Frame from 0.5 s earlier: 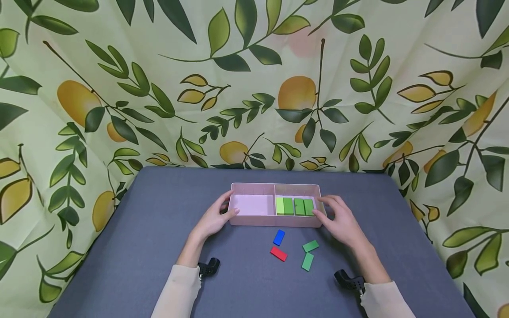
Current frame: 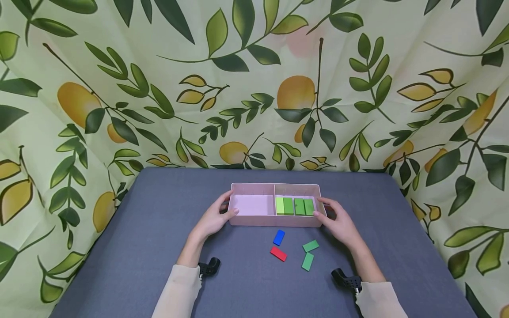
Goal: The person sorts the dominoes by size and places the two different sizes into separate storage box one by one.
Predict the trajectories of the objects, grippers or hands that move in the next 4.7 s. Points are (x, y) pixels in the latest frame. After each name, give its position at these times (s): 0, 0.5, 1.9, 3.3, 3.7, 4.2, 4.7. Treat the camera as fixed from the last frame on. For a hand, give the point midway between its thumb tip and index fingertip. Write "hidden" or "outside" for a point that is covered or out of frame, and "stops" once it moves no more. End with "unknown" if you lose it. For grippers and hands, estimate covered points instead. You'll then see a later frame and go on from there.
small blue domino: (279, 238) (279, 238) (279, 238) (279, 244) (279, 244) (276, 236) (266, 210)

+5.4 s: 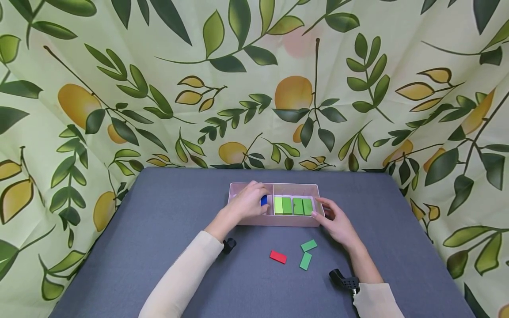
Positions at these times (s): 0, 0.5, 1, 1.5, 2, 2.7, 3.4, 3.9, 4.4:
small red domino: (278, 257) (278, 257) (278, 257) (278, 257) (278, 257) (278, 257) hidden hidden (267, 259)
left hand: (271, 201) (270, 202) (273, 204) (273, 200) (281, 208) (288, 245) (288, 267) (281, 264) (272, 264)

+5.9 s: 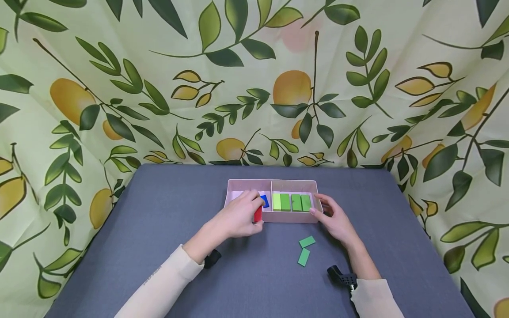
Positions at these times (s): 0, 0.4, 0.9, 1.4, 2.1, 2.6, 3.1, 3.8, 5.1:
small red domino: (258, 213) (258, 203) (256, 196) (258, 198) hidden hidden (258, 202) stops
left hand: (264, 217) (264, 204) (263, 198) (264, 202) (269, 198) (279, 203) (295, 224) (308, 253) (303, 264)

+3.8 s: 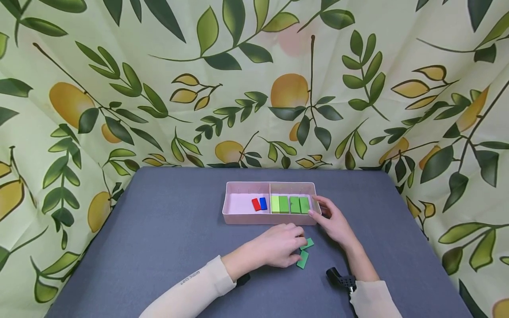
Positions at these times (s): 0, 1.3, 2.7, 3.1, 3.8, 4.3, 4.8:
small green domino: (303, 260) (295, 262) (266, 223) (258, 207) (250, 198) stops
left hand: (307, 255) (301, 266) (272, 226) (264, 209) (256, 198) (255, 202) (256, 204)

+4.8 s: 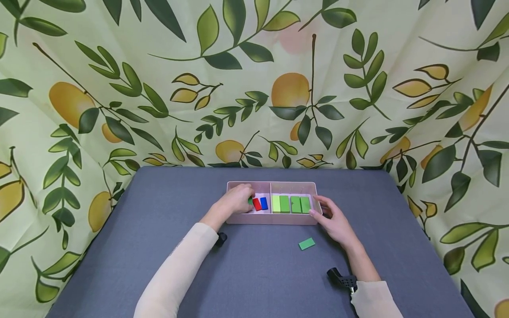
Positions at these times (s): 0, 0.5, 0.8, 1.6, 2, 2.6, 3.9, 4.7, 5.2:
small green domino: (306, 244) (306, 244) (306, 244) (306, 244) (306, 244) (306, 244) hidden (276, 248) (265, 236)
left hand: (256, 204) (257, 203) (260, 200) (275, 203) (283, 213) (301, 236) (307, 254) (282, 248) (270, 237)

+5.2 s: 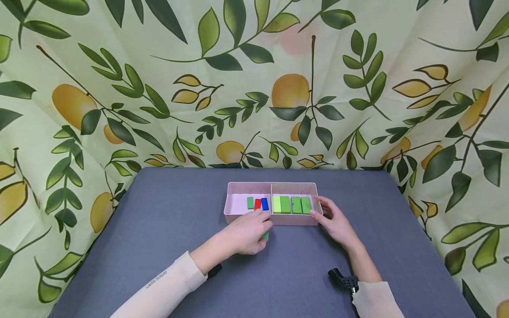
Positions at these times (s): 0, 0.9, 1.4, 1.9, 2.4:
small green domino: (266, 236) (246, 205) (245, 201) stops
left hand: (270, 237) (252, 206) (250, 200) stops

